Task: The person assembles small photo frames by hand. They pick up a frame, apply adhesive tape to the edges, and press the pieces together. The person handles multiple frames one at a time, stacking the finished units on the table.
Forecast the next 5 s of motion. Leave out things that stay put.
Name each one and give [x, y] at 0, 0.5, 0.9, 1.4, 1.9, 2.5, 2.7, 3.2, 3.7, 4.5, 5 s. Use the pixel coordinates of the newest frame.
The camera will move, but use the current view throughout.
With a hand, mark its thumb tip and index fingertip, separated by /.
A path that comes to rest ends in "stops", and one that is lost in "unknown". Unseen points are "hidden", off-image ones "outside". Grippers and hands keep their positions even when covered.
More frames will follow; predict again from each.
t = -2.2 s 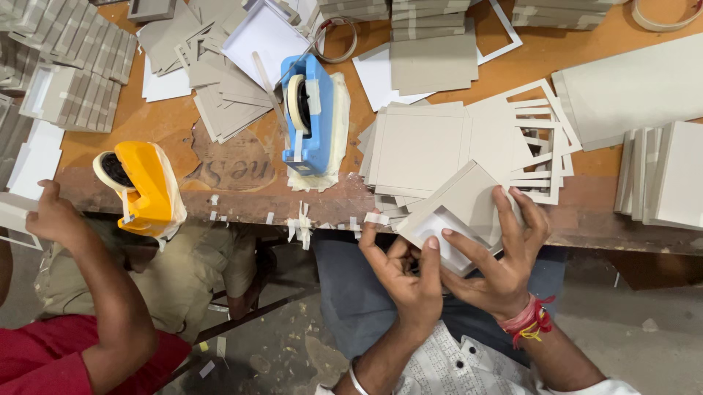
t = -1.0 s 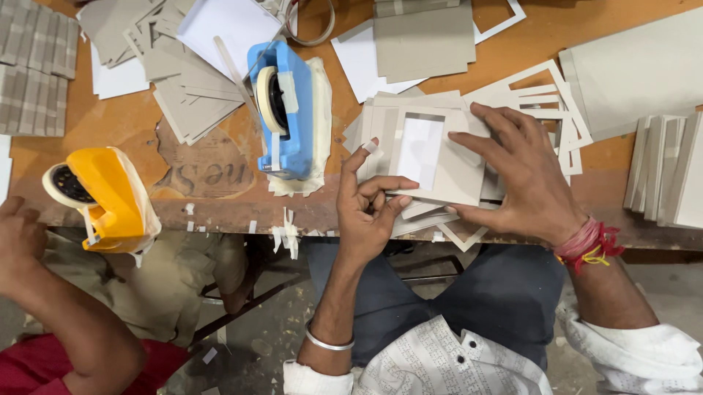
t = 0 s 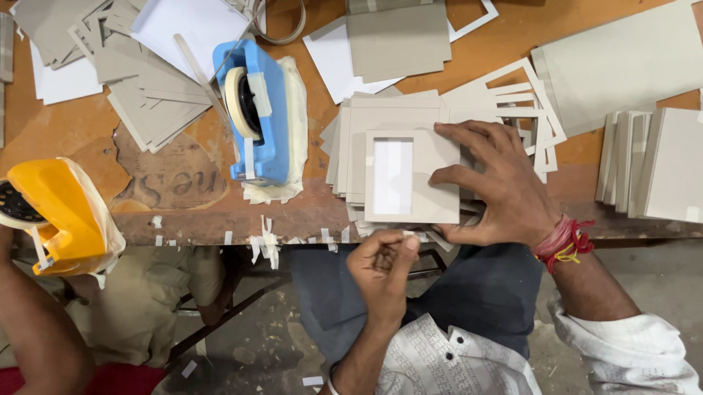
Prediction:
grey cardboard window frame: [412, 176] [411, 181] [415, 186] [426, 271] [441, 194] [447, 170] [445, 171] [438, 168] [438, 173] [436, 174] [428, 171]
small strip of tape: [409, 234] [423, 222] [423, 229] hidden hidden hidden hidden hidden hidden hidden hidden
small strip of tape: hidden hidden hidden hidden hidden hidden hidden hidden hidden [239, 168] [155, 175]
left hand: [412, 239]/[412, 238] [423, 221]/[425, 235] [426, 235]/[426, 245] [395, 260]/[401, 241] [414, 230]/[408, 221] [428, 222]/[426, 191] [420, 223]/[417, 194] [413, 217]/[409, 190] [393, 225]/[386, 200] [242, 191]/[245, 197] [204, 185]/[158, 172]
right hand: [446, 225]/[437, 180] [446, 229]/[435, 184] [456, 244]/[438, 198] [497, 366]/[463, 297] [433, 305]/[465, 274] [455, 226]/[498, 167] [450, 233]/[448, 143] [438, 226]/[433, 168] [443, 224]/[429, 169] [443, 227]/[428, 169] [434, 226]/[422, 172]

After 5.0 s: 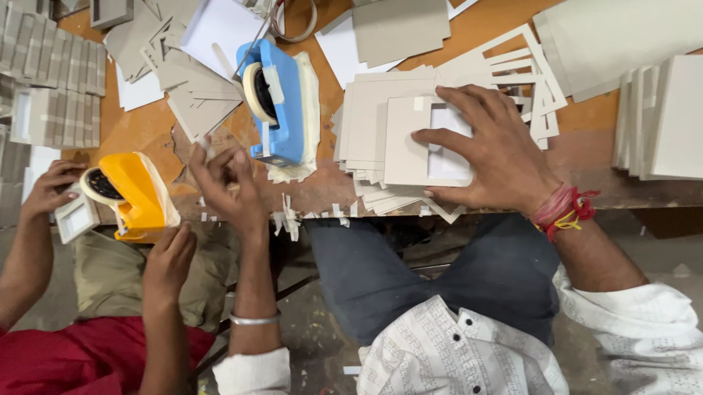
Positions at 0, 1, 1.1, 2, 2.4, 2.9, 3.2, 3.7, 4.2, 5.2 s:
grey cardboard window frame: [429, 140] [437, 143] [435, 146] [467, 211] [477, 199] [462, 147] [437, 145] outside outside outside
grey cardboard window frame blank: [371, 110] [371, 110] [371, 110] [371, 110] [371, 110] [371, 110] [371, 110] [371, 110] [371, 110] [455, 133]
small strip of tape: [205, 146] [369, 174] [375, 173] [374, 198] [382, 211] [327, 136] [299, 162] [329, 170] [328, 172] [319, 172]
left hand: [242, 155]/[208, 144] [411, 186]/[379, 166] [418, 182]/[385, 166] [430, 224]/[371, 194] [445, 232]/[381, 203] [391, 162]/[322, 136] [340, 161]/[298, 146] [346, 170]/[332, 164] [345, 171]/[334, 165] [347, 177]/[319, 167]
right hand: [436, 192]/[420, 138] [441, 190]/[429, 135] [439, 193]/[429, 138] [474, 264]/[462, 206] [461, 255]/[479, 205] [477, 226]/[484, 190] [454, 198]/[449, 177] outside outside [507, 204]/[517, 198]

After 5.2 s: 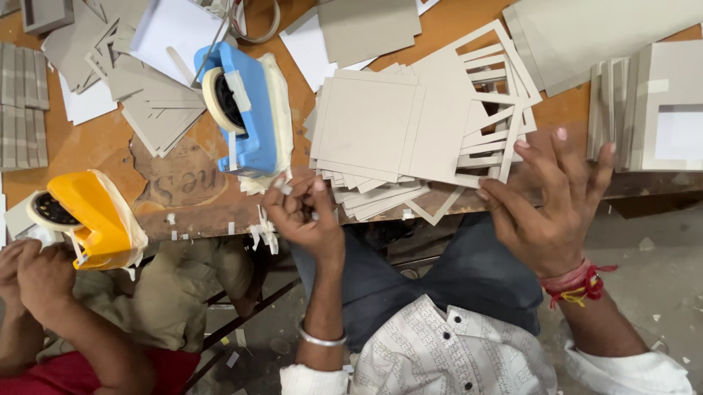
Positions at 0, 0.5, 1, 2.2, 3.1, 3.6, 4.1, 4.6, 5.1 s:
grey cardboard window frame blank: [417, 128] [398, 186] [438, 258] [440, 313] [277, 120] [274, 81] [379, 94] [399, 86] [391, 92]
small strip of tape: [282, 184] [297, 213] [319, 191] [389, 233] [343, 145] [343, 203] [373, 189] [370, 175] hidden
left hand: [313, 186]/[282, 179] [363, 226]/[296, 199] [375, 248]/[326, 181] [418, 311]/[386, 219] [377, 171]/[337, 133] [354, 202]/[341, 182] [375, 184]/[339, 138] [372, 174]/[337, 137] [377, 176]/[336, 143]
right hand: [480, 192]/[489, 186] [464, 252]/[484, 217] [496, 261]/[500, 259] [476, 262]/[464, 255] [371, 182]/[372, 122] [374, 182]/[382, 127] [361, 184]/[363, 125] [370, 189]/[362, 129] [360, 183]/[358, 133]

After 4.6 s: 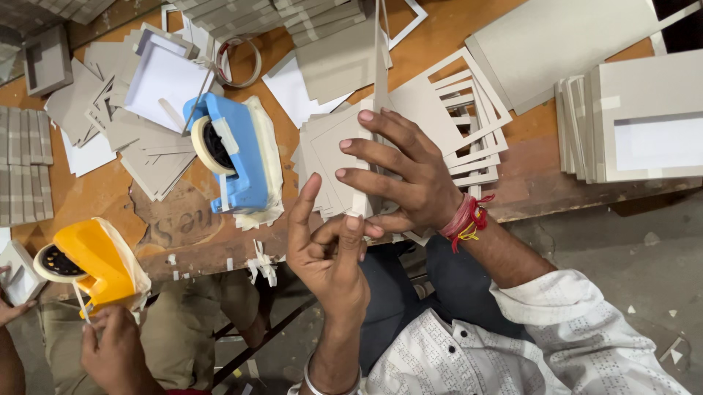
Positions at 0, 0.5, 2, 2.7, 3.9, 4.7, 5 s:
grey cardboard window frame blank: [371, 137] [368, 143] [441, 152] [369, 145] [401, 148] [386, 149] [385, 140]
left hand: [355, 217]/[319, 182] [362, 215]/[321, 184] [379, 263]/[359, 245] [376, 258]/[357, 246] [407, 236]/[398, 232] [193, 204]/[207, 197] [199, 219]/[209, 223]
right hand: [354, 232]/[342, 174] [345, 224]/[339, 179] [410, 234]/[449, 219] [410, 224]/[406, 216] [400, 229]/[427, 206] [382, 226]/[389, 205] [384, 220]/[389, 202]

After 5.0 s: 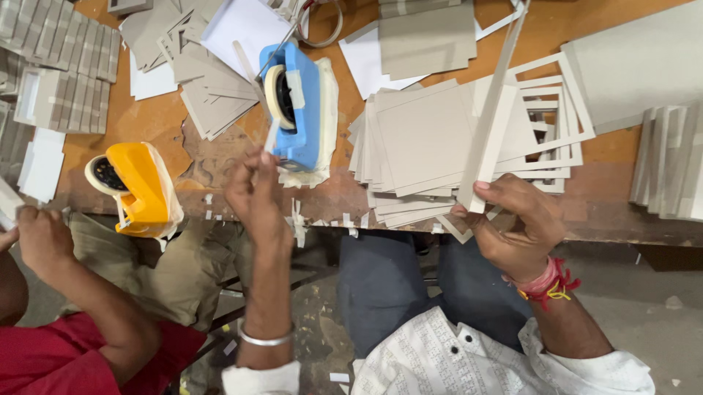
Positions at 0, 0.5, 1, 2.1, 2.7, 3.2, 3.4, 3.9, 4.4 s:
grey cardboard window frame blank: [493, 118] [497, 124] [499, 132] [508, 137] [502, 128] [435, 124] [386, 168] [465, 222] [450, 166]
small strip of tape: [271, 136] [236, 120] [280, 211] [410, 187] [424, 178] [372, 162] [374, 157] [378, 143] [396, 132]
left hand: [267, 159]/[274, 166] [272, 138]/[233, 116] [318, 214]/[283, 206] [462, 216]/[421, 184] [454, 210]/[431, 176] [424, 197]/[375, 156] [392, 216]/[332, 182] [426, 192]/[385, 134] [432, 178]/[408, 128]
right hand: [461, 203]/[481, 183] [465, 205]/[472, 186] [466, 210]/[476, 193] [468, 220]/[469, 200] [466, 213]/[490, 186] [442, 223]/[429, 201] [433, 253]/[418, 242] [442, 263]/[436, 251] [442, 212]/[437, 209]

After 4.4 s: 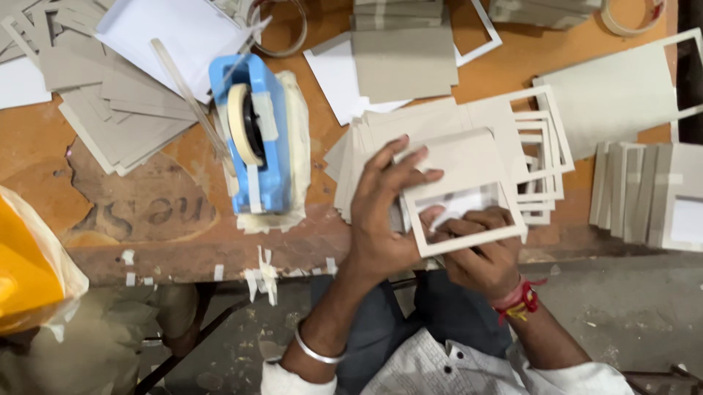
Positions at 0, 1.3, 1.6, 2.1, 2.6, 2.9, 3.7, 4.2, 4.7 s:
grey cardboard window frame blank: [459, 192] [471, 192] [477, 185] [469, 185] [467, 184] [463, 177] [465, 182] stops
small strip of tape: [400, 156] [428, 153] [446, 129] [437, 156] [454, 225] [429, 221] [426, 213] [425, 210] [388, 206]
left hand: [445, 210]/[423, 155] [456, 196]/[429, 150] [457, 154]/[445, 127] [450, 185]/[439, 154] [453, 237]/[466, 214] [435, 233]/[442, 210] [436, 235]/[435, 201] [433, 233]/[434, 197] [425, 231]/[396, 190]
right hand: [439, 236]/[438, 236] [464, 244]/[479, 237] [480, 242]/[490, 236] [475, 243]/[483, 235] [473, 239]/[479, 232] [481, 234]/[500, 238] [499, 240]/[496, 221] [498, 241]/[493, 224] [493, 246]/[491, 223]

